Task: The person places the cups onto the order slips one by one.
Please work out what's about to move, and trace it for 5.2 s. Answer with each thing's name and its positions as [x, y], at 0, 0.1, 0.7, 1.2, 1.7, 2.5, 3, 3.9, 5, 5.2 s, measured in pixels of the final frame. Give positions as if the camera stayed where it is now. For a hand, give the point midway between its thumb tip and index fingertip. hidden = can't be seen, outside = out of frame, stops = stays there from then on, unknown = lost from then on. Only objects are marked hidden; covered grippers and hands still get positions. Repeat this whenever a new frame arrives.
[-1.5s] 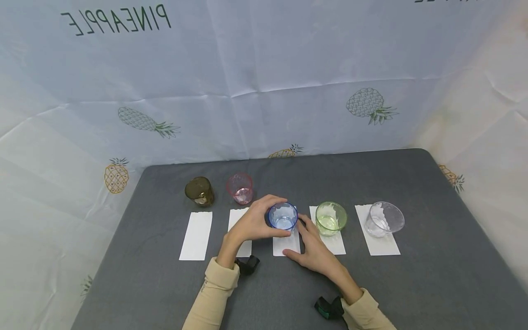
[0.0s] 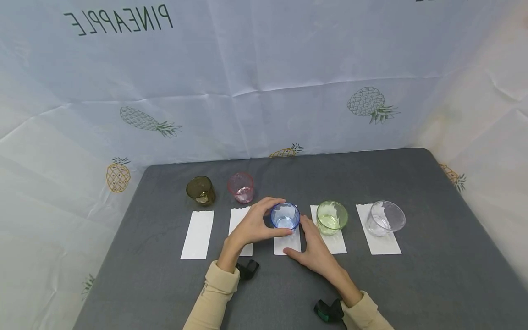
left hand: [289, 219] [288, 219] [283, 213] [257, 199] [239, 184] [240, 184] [241, 187] [244, 184] [242, 192] [242, 195]
right hand: [292, 234] [292, 232] [287, 228] [272, 226] [244, 227] [239, 231] [242, 231] stops

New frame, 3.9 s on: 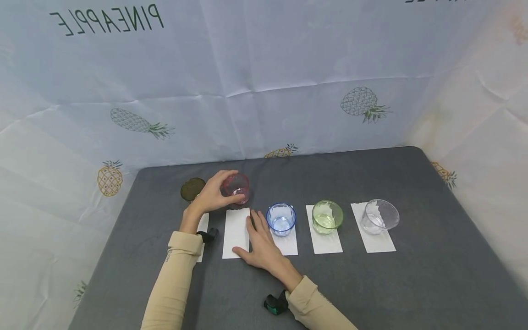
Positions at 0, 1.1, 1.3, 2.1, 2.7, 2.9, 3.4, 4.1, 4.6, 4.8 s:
pink glass cup: [236, 189] [235, 194] [234, 196] [229, 206] [228, 214] [228, 216] [231, 220] stops
left hand: [239, 185] [238, 193] [237, 196] [232, 206] [231, 215] [231, 217] [235, 220] stops

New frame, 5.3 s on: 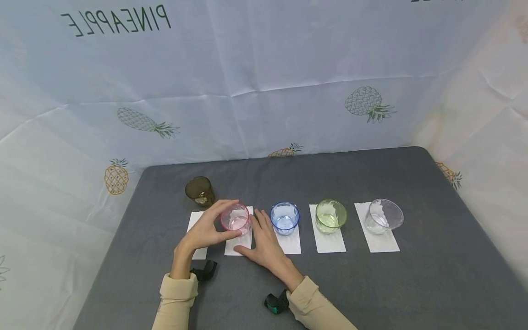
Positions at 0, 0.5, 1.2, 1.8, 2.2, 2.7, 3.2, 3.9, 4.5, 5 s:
brown glass cup: [200, 191] [200, 191] [200, 191] [200, 191] [200, 191] [199, 191] [199, 192] [198, 192] [193, 195] [189, 206]
left hand: [238, 220] [236, 217] [214, 205] [197, 192] [198, 191] [201, 190] [200, 189] [199, 189] [195, 194] [192, 206]
right hand: [240, 233] [240, 230] [222, 226] [192, 248] [192, 247] [197, 243] [202, 243] stops

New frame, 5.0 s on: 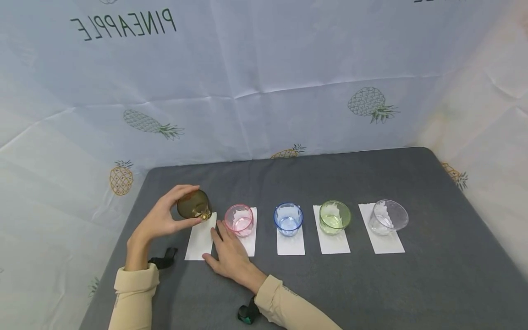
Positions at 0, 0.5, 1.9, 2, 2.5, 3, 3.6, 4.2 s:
brown glass cup: [194, 205] [192, 215] [192, 225] stops
left hand: [196, 206] [194, 214] [193, 226] [194, 225] [195, 224] [196, 223] [182, 217] [172, 230]
right hand: [205, 244] [205, 244] [205, 244] [205, 244] [205, 244] [204, 249] [220, 253] [369, 215]

